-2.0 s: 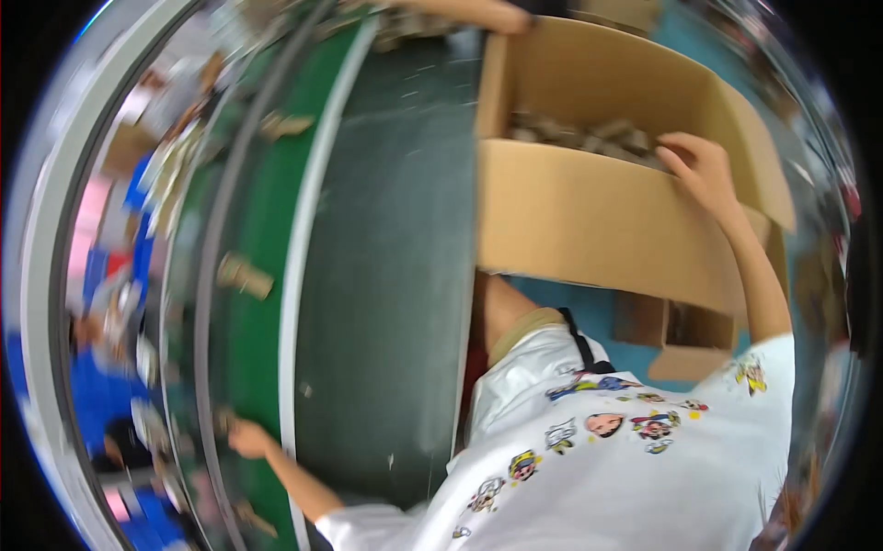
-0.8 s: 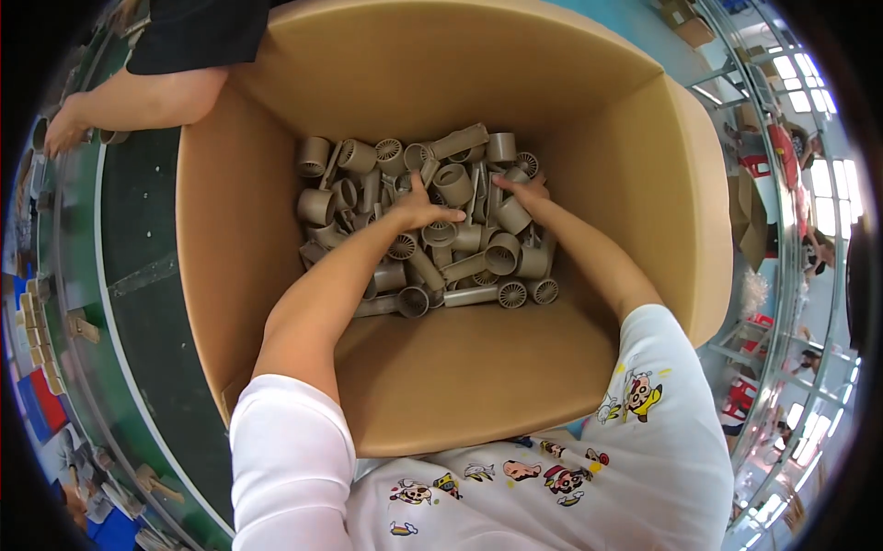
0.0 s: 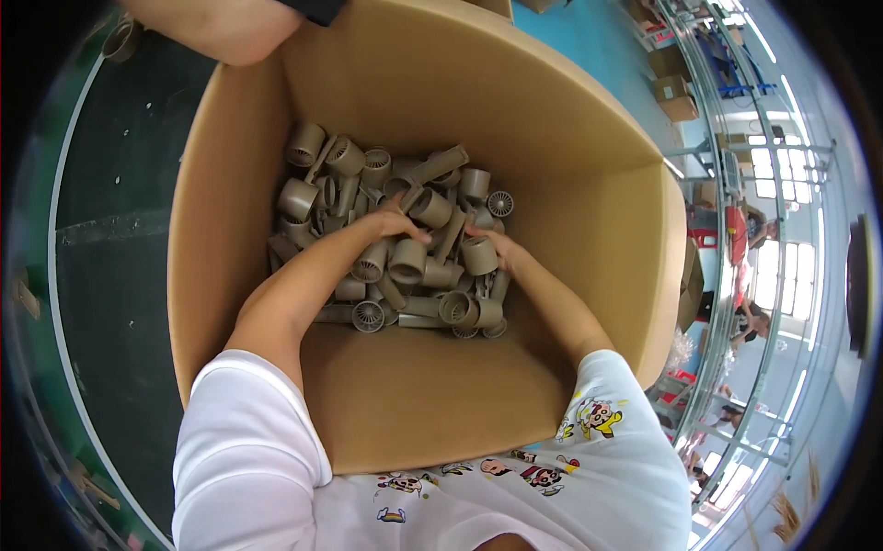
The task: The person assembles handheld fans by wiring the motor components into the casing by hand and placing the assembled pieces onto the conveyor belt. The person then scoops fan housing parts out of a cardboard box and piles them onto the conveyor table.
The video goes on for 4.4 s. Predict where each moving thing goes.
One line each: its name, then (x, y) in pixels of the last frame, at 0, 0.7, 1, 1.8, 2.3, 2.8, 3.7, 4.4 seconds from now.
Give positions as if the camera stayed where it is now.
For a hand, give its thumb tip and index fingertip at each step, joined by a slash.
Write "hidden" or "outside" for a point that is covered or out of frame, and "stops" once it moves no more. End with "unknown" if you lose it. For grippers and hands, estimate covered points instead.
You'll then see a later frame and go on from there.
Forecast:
first bunch of beige fan housings: (441, 245) (447, 270) (451, 278) (486, 336) (479, 392) outside outside outside
left hand: (429, 242)/(409, 192) (436, 277)/(420, 237) (446, 254)/(416, 215) (484, 230)/(487, 229) (496, 231)/(501, 234) outside outside outside
right hand: (464, 231)/(477, 231) (464, 249)/(453, 253) (444, 247)/(431, 247) (508, 186)/(489, 190) (544, 177)/(512, 172) outside outside outside

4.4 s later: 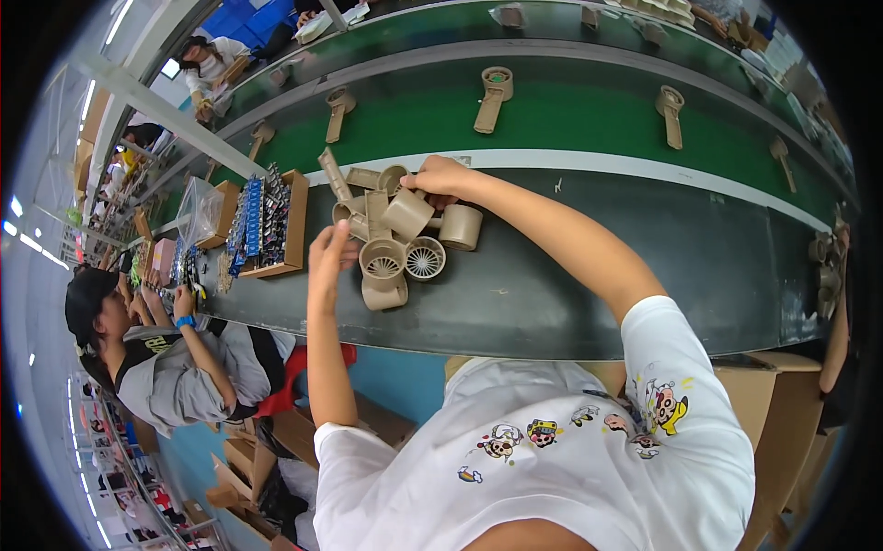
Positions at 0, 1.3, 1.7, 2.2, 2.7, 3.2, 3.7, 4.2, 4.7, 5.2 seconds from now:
second bunch of beige fan housings: hidden (707, 502) (707, 502) (729, 450) (722, 441) (728, 440) (725, 447) (727, 444) (764, 441) (789, 437)
single beige fan housing: hidden hidden hidden hidden (694, 472) (700, 471) (714, 466) (713, 469) (740, 485) (763, 520)
left hand: (346, 223)/(352, 233) (710, 511)/(720, 498) (704, 431)/(730, 399) (706, 437)/(716, 396) (700, 428)/(712, 401) (702, 435)/(695, 426) (693, 463)/(685, 458) (686, 461)/(678, 455) (719, 461)/(717, 456) (761, 461)/(759, 463)
right hand: (399, 183)/(420, 195) (668, 525)/(656, 532) (695, 466)/(689, 489) (686, 466)/(678, 459) (688, 459)/(680, 448) (703, 441)/(692, 434) (696, 451)/(686, 446) (698, 456)/(691, 451) (737, 464)/(731, 453) (775, 482)/(780, 459)

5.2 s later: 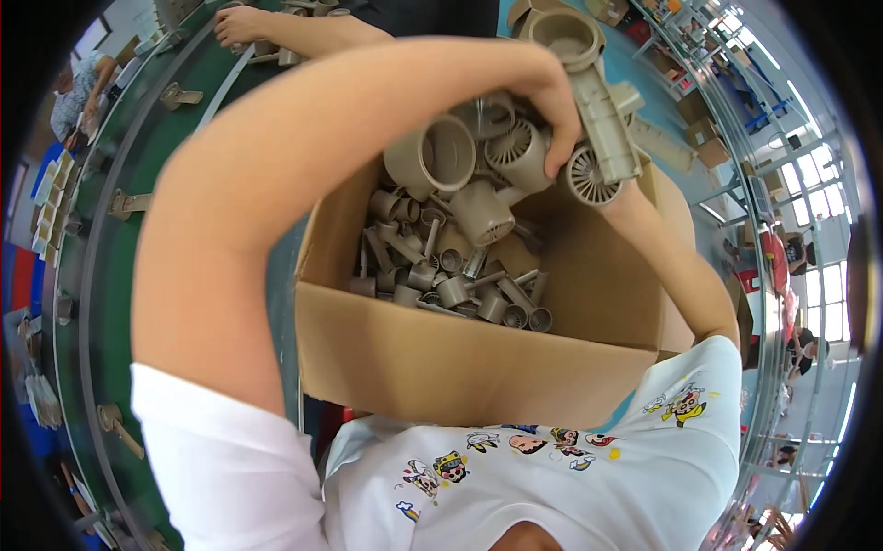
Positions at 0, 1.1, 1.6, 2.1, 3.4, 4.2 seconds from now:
second bunch of beige fan housings: (524, 138) hidden outside outside outside outside
single beige fan housing: (648, 136) outside (185, 528) stops
left hand: (551, 183)/(552, 171) outside outside outside unknown
right hand: (596, 120)/(559, 111) outside outside/(198, 546) (220, 540)/(197, 515) outside outside

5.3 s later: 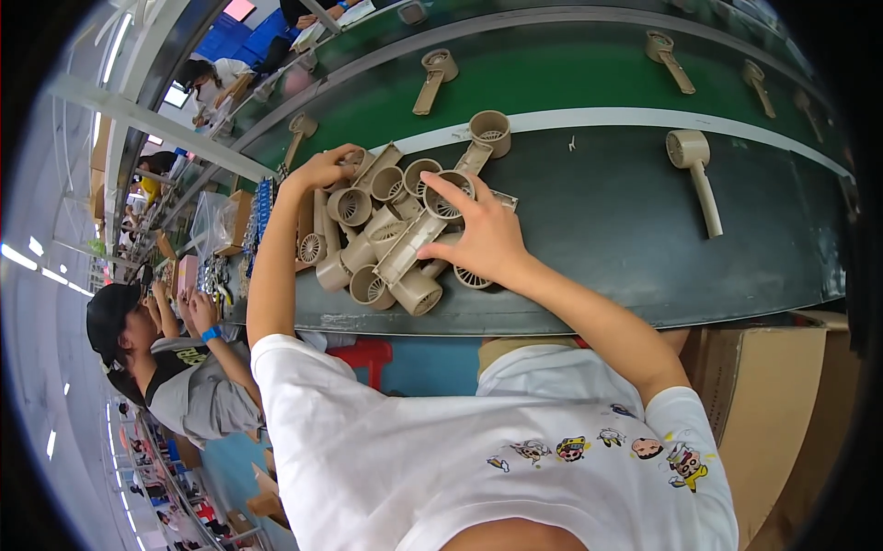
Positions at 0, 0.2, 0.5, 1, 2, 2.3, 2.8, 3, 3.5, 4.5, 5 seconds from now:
second bunch of beige fan housings: (430, 223) (426, 227) (422, 225) (417, 227) (418, 228) (435, 219) (417, 225) (410, 236) (419, 253) hidden hidden
single beige fan housing: (695, 174) (695, 174) (695, 174) (695, 174) (695, 174) (627, 160) (516, 151) (354, 178) hidden hidden hidden
left hand: (348, 174)/(358, 156) (350, 167)/(345, 157) (346, 158)/(342, 159) (342, 161)/(339, 163) (440, 277)/(414, 252) (451, 290)/(418, 268) (484, 266)/(485, 254) (462, 269)/(462, 257) (476, 267)/(469, 257) unknown
right hand: (426, 256)/(425, 179) (426, 256)/(425, 178) (422, 254)/(419, 177) (423, 243)/(420, 173) (389, 202)/(370, 160) (653, 137)/(675, 117) (505, 170)/(522, 116) (363, 185)/(365, 132) (377, 236)/(380, 216) (759, 442)/(770, 437) (757, 404)/(763, 410)

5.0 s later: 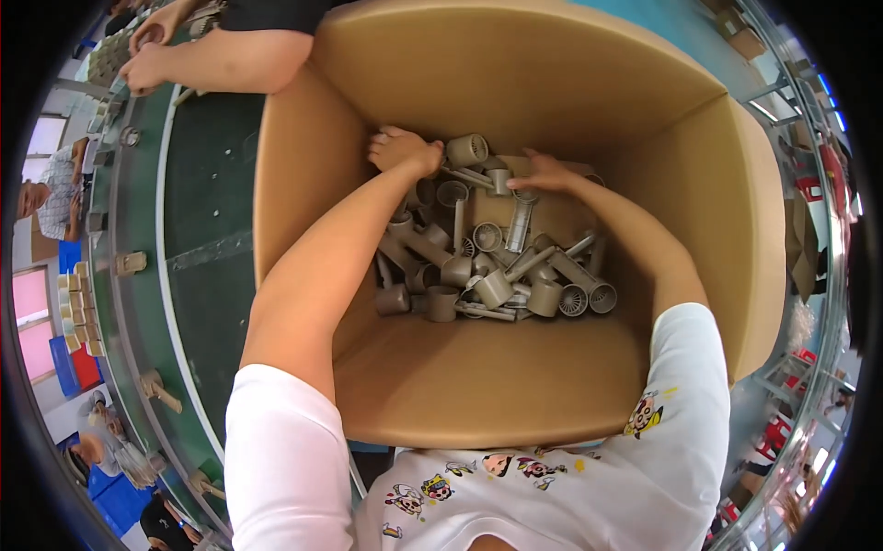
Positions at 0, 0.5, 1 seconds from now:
third bunch of beige fan housings: (453, 186) (442, 183) (425, 199)
left hand: (436, 144)/(381, 135) (425, 142)/(421, 164) (422, 193)/(413, 193)
right hand: (509, 188)/(522, 149) (469, 181)/(466, 166) (456, 185)/(452, 199)

